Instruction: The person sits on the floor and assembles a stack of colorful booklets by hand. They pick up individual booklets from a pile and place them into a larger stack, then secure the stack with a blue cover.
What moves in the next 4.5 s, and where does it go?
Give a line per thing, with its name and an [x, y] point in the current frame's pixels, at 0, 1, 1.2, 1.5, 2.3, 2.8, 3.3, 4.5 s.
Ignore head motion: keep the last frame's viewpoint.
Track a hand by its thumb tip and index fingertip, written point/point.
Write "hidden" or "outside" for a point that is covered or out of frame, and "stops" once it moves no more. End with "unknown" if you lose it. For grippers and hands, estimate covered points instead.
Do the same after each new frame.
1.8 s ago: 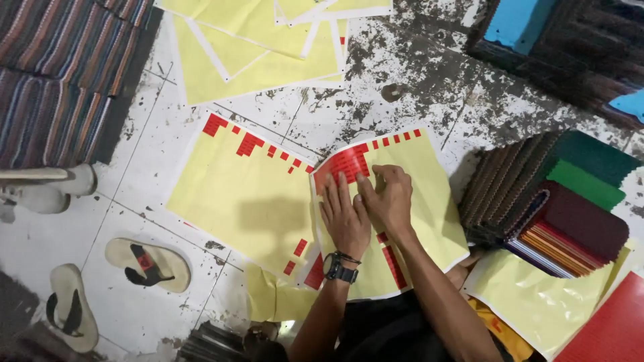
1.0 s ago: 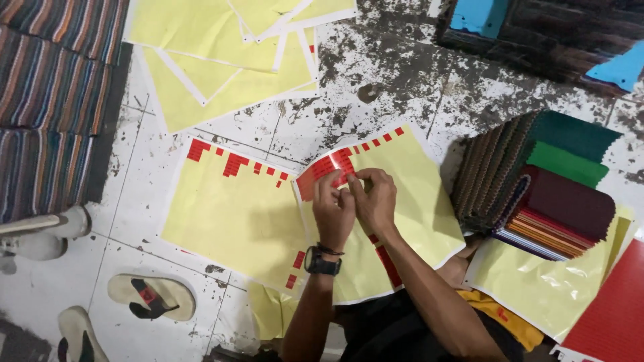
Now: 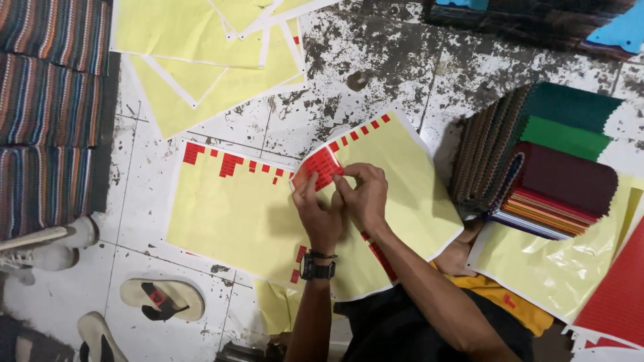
left hand: [338, 193]/[316, 173] [340, 174]/[338, 171] [335, 178]/[334, 174] [331, 169]/[322, 163] [306, 169]/[283, 163] [321, 173]/[295, 159] [311, 173]/[280, 159] [268, 174]/[263, 164]
right hand: [335, 179]/[342, 174] [350, 180]/[348, 169] [344, 170]/[347, 166] [337, 173]/[338, 172] [316, 167]/[330, 159] [325, 171]/[331, 168] [322, 162]/[327, 160] [306, 179]/[315, 175]

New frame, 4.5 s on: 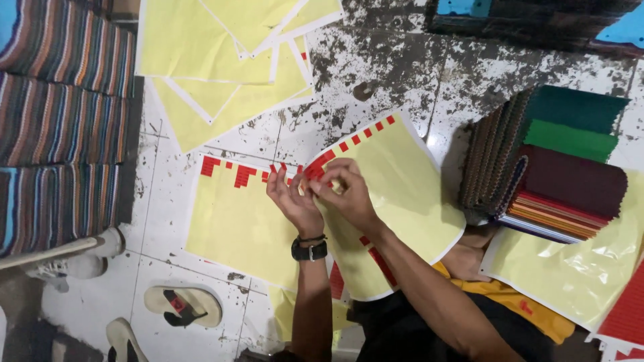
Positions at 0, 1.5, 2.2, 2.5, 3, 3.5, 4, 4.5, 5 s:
stack of multicolored fabric swatches: [545, 164] [545, 164] [545, 164] [545, 164] [545, 164] [541, 173] [536, 171] [560, 172] [556, 171]
small red sticker: hidden hidden [564, 157] [606, 122] [538, 103] [539, 100] hidden hidden hidden
left hand: [278, 185]/[273, 175] [273, 170]/[284, 153] [540, 133]/[553, 153] [543, 132]/[539, 120] [498, 128]/[505, 121] [515, 107]/[533, 102] [521, 108]/[532, 105] [506, 115]/[545, 83] [503, 109]/[535, 81]
right hand: [313, 189]/[322, 185] [331, 180]/[344, 165] [577, 167]/[573, 160] [616, 136]/[610, 131] [554, 110]/[546, 109] [547, 111]/[543, 109] [549, 109]/[553, 99] [559, 153]/[549, 138] [552, 111]/[547, 108]

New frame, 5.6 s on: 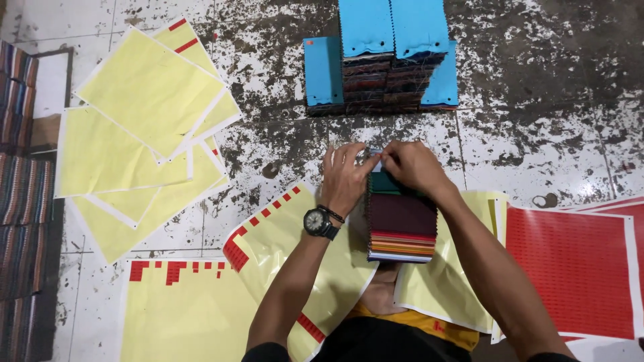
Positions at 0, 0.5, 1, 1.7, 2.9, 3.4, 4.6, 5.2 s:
left hand: [358, 163]/[376, 157] [358, 164]/[373, 158] [359, 168]/[364, 139] [354, 167]/[365, 161] [365, 167]/[364, 142] [374, 171]/[377, 149] [365, 166]/[378, 161] [376, 142]/[384, 135]
right hand: [384, 162]/[385, 160] [393, 156]/[394, 152] [389, 180]/[386, 170] [386, 161]/[383, 159] [391, 171]/[387, 164] [387, 172]/[383, 173] [392, 161]/[391, 149] [383, 184]/[377, 177]

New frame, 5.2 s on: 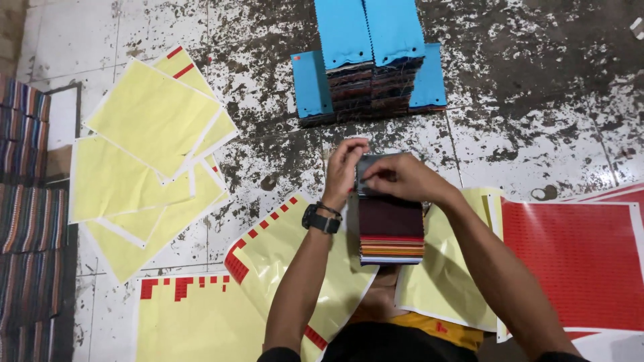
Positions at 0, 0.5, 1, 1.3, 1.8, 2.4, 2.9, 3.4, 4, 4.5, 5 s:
left hand: [360, 147]/[367, 139] [339, 143]/[344, 138] [349, 165]/[352, 158] [362, 165]/[359, 154] [368, 163]/[362, 147] [366, 165]/[363, 154] [360, 160]/[362, 154] [361, 169]/[357, 155] [354, 165]/[360, 161] [357, 168]/[363, 168] [344, 161]/[353, 155]
right hand: [368, 187]/[363, 181] [377, 170]/[374, 170] [374, 169]/[370, 167] [373, 169]/[372, 168] [377, 165]/[377, 158] [373, 162]/[377, 165] [371, 163]/[376, 160] [369, 161]/[374, 164] [372, 159]/[375, 160] [382, 163]/[382, 155] [390, 197]/[390, 191]

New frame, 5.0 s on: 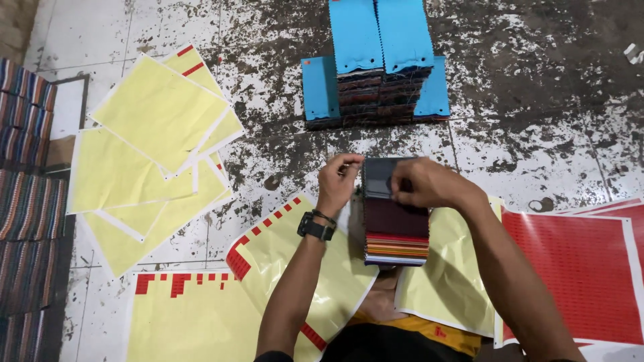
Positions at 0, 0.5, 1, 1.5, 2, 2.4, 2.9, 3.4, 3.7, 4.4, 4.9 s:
left hand: [352, 164]/[361, 158] [368, 136]/[387, 138] [373, 169]/[372, 167] [372, 173]/[373, 172] [354, 172]/[356, 169] [358, 172]/[365, 167] [361, 171]/[373, 168] [361, 170]/[375, 169] [370, 166]/[375, 167] [379, 188]/[380, 180] [376, 177]/[379, 169]
right hand: [397, 200]/[397, 194] [375, 184]/[373, 184] [384, 175]/[384, 177] [381, 174]/[382, 177] [381, 166]/[384, 168] [380, 168]/[382, 169] [388, 169]/[388, 154] [396, 164]/[396, 164] [395, 191]/[396, 187] [395, 200]/[395, 191] [395, 191]/[395, 186]

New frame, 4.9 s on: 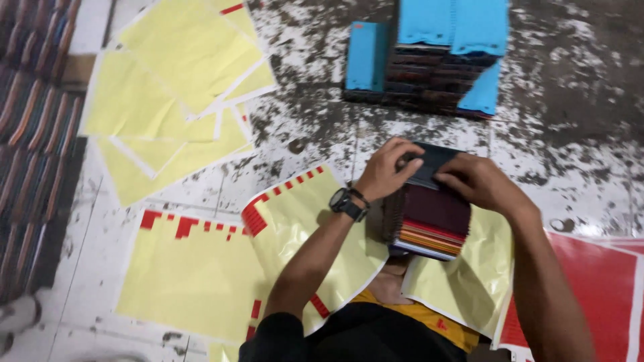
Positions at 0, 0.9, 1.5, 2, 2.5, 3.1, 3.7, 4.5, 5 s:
left hand: [419, 161]/[423, 153] [281, 237]/[256, 222] [280, 228]/[257, 216] [278, 224]/[263, 216] [245, 227]/[240, 221] [269, 229]/[254, 216] [255, 227]/[237, 217] [250, 228]/[224, 220] [257, 219]/[225, 207]
right hand: [436, 179]/[436, 174] [269, 209]/[277, 202] [270, 207]/[274, 201] [272, 193]/[274, 197] [261, 232]/[278, 214] [269, 221]/[272, 222] [266, 224]/[270, 222] [265, 221]/[269, 217] [265, 223]/[264, 218]

